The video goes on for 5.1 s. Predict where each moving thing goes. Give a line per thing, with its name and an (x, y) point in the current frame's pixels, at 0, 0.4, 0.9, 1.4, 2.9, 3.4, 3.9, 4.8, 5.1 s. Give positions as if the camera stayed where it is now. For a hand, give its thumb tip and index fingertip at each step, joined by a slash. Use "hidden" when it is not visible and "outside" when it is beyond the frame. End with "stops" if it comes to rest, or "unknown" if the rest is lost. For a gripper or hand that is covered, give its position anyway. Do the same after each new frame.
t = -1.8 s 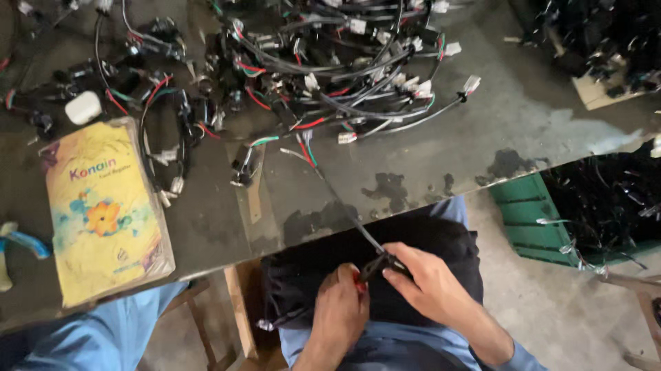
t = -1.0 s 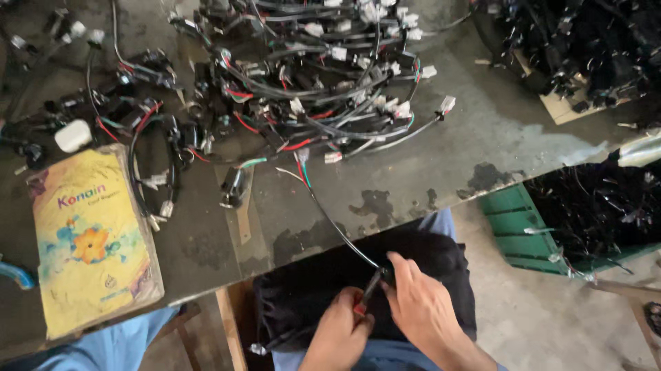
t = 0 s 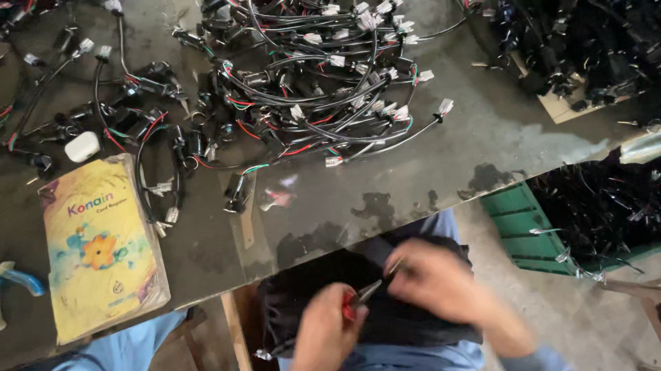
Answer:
red-handled needle-nose pliers: (351, 303) (320, 217) (311, 209) (311, 209) (311, 209) (311, 209) (311, 209) (311, 209) (306, 231)
black ignition switch with cable: (240, 185) (240, 185) (298, 183) (381, 298) (363, 293) (360, 295) (360, 293) (372, 287) (373, 266)
left hand: (363, 307)/(350, 293) (315, 189)/(308, 165) (294, 216)/(292, 206) (376, 320)/(374, 300) (371, 306)/(364, 281) (370, 305)/(359, 275) (363, 301)/(355, 276) (331, 250)/(309, 214) (314, 243)/(301, 226)
right hand: (395, 275)/(396, 258) (378, 308)/(382, 294) (393, 292)/(394, 284) (402, 261)/(389, 269) (375, 312)/(370, 292) (370, 313)/(370, 299) (371, 316)/(374, 295) (369, 305)/(374, 284) (378, 279)/(370, 265)

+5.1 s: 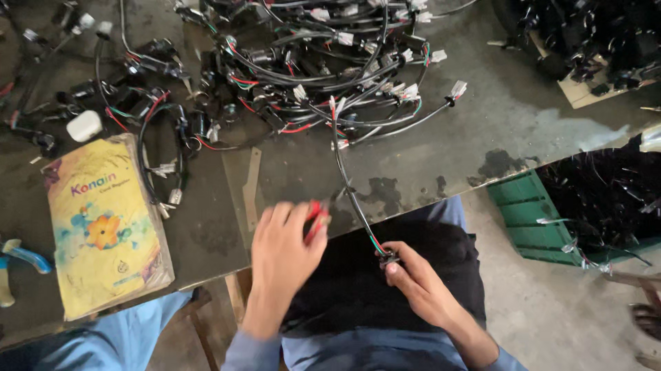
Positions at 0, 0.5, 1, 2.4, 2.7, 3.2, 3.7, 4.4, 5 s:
red-handled needle-nose pliers: (315, 215) (338, 300) (329, 276) (231, 212) (231, 212) (231, 212) (231, 212) (231, 212) (242, 206)
black ignition switch with cable: (380, 251) (379, 269) (368, 265) (362, 285) (350, 284) (358, 281) (357, 289) (365, 274) (385, 240)
left hand: (322, 227)/(309, 210) (340, 311)/(336, 294) (324, 279)/(314, 268) (300, 251)/(316, 231) (280, 273)/(314, 279) (364, 286)/(349, 266) (363, 291)/(349, 277) (367, 294)/(367, 271) (276, 219)/(232, 201)
right hand: (386, 265)/(377, 250) (389, 280)/(383, 271) (374, 282)/(371, 266) (377, 305)/(360, 297) (363, 302)/(361, 287) (366, 299)/(363, 273) (367, 309)/(365, 280) (370, 287)/(370, 276) (381, 265)/(382, 242)

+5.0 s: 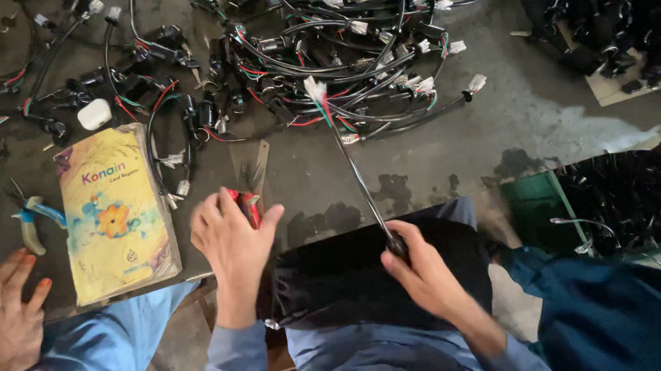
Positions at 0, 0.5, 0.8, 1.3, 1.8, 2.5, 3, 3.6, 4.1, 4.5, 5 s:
red-handled needle-nose pliers: (244, 202) (366, 277) (355, 277) (362, 283) (361, 280) (360, 280) (303, 178) stops
black ignition switch with cable: (389, 235) (378, 260) (374, 250) (374, 245) (381, 272) (377, 254) (468, 213) hidden hidden hidden hidden
black ignition switch with cable: hidden hidden hidden hidden hidden hidden hidden (278, 145) (364, 278) (377, 282) (353, 297)
left hand: (278, 214)/(234, 196) (378, 284)/(372, 264) (367, 293)/(361, 273) (366, 288)/(357, 282) (373, 281)/(367, 268) (362, 282)/(352, 273) (345, 164)/(336, 131) (331, 206)/(324, 183) (351, 273)/(371, 280) (377, 287)/(383, 280) (336, 261)/(354, 278)
right hand: (386, 260)/(387, 237) (385, 280)/(371, 256) (378, 273)/(370, 239) (384, 267)/(378, 240) (384, 293)/(386, 274) (381, 278)/(387, 265) (458, 209)/(487, 187) (410, 236)/(420, 208) (370, 317)/(367, 285) (409, 252)/(390, 269) (367, 333)/(359, 308)

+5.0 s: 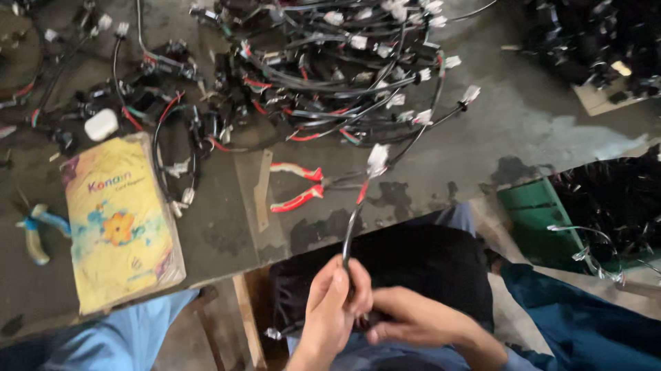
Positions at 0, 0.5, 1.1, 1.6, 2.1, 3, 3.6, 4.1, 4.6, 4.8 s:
red-handled needle-nose pliers: (309, 184) (309, 184) (309, 184) (309, 184) (309, 184) (309, 184) (309, 184) (309, 249) (368, 286) (357, 290)
black ignition switch with cable: (354, 304) (364, 288) (375, 293) (355, 289) (364, 283) (371, 300) (381, 301) (394, 248) (381, 270) (377, 262)
left hand: (338, 269)/(355, 285) (316, 289)/(335, 292) (367, 291)/(374, 296) (313, 293)/(330, 291) (358, 288)/(346, 266) (383, 306)/(377, 279) (386, 307)/(387, 288) (317, 262)/(311, 251) (382, 288)/(377, 274) (367, 298)/(360, 282)
right hand: (368, 340)/(360, 316) (373, 302)/(370, 287) (370, 304)/(366, 294) (375, 306)/(360, 293) (377, 303)/(374, 275) (381, 312)/(378, 287) (386, 304)/(385, 299) (395, 270)/(392, 255) (388, 294)/(375, 270) (384, 279)/(376, 253)

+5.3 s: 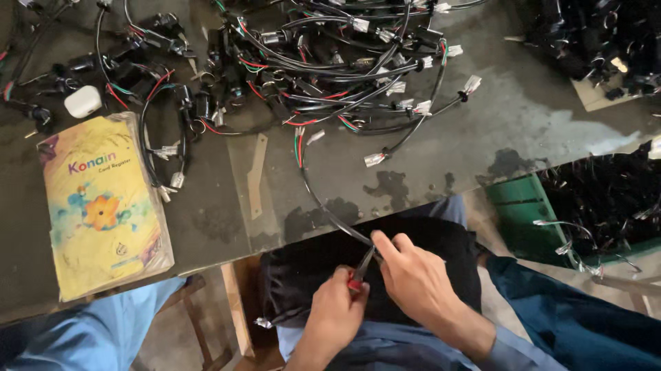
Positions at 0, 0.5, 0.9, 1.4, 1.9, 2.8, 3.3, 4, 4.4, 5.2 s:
red-handled needle-nose pliers: (356, 280) (367, 278) (366, 285) (336, 173) stops
black ignition switch with cable: (372, 244) (379, 283) (374, 262) hidden hidden hidden hidden hidden hidden hidden
black ignition switch with cable: (278, 109) (278, 109) (278, 109) (304, 110) (385, 278) (361, 276) (362, 270) (364, 280) (371, 283) (410, 228)
left hand: (365, 287)/(355, 279) (373, 278)/(369, 255) (371, 293)/(361, 286) (354, 132)/(341, 102) (383, 277)/(385, 273) (315, 278)/(331, 282) (361, 275)/(352, 259) (376, 288)/(374, 268) (375, 286)/(375, 268) (357, 214)/(337, 170)
right hand: (383, 265)/(379, 239) (390, 307)/(391, 287) (376, 278)/(380, 262) (415, 244)/(445, 209) (429, 225)/(412, 220) (366, 295)/(363, 276) (370, 284)/(368, 260) (374, 293)/(376, 270) (384, 289)/(383, 284) (398, 253)/(399, 228)

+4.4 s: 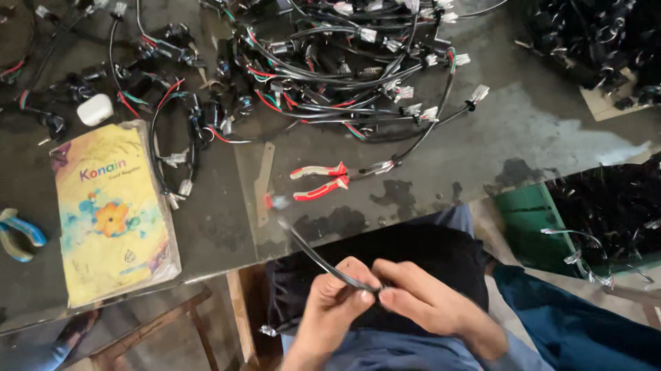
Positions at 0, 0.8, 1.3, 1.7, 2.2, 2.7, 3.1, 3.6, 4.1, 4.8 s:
red-handled needle-nose pliers: (332, 178) (332, 178) (373, 299) (352, 274) (357, 278) (362, 279) (363, 273) (334, 195) (323, 174) (323, 174)
black ignition switch with cable: (370, 290) (405, 233) (391, 245) (370, 242) (370, 241) (379, 274) (380, 259) hidden hidden hidden
black ignition switch with cable: hidden hidden hidden hidden hidden hidden hidden hidden (306, 183) (331, 269)
left hand: (374, 293)/(374, 275) (355, 221)/(335, 177) (386, 305)/(379, 292) (369, 285)/(361, 271) (364, 283)/(353, 278) (374, 276)/(367, 259) (376, 278)/(365, 264) (341, 210)/(321, 175) (284, 183)/(285, 164) (278, 273)/(299, 266)
right hand: (383, 295)/(382, 290) (396, 259)/(397, 234) (393, 271)/(385, 245) (378, 268)/(370, 238) (381, 261)/(375, 237) (385, 294)/(386, 274) (384, 278)/(385, 258) (492, 146)/(540, 115) (391, 236)/(391, 216) (383, 221)/(385, 212)

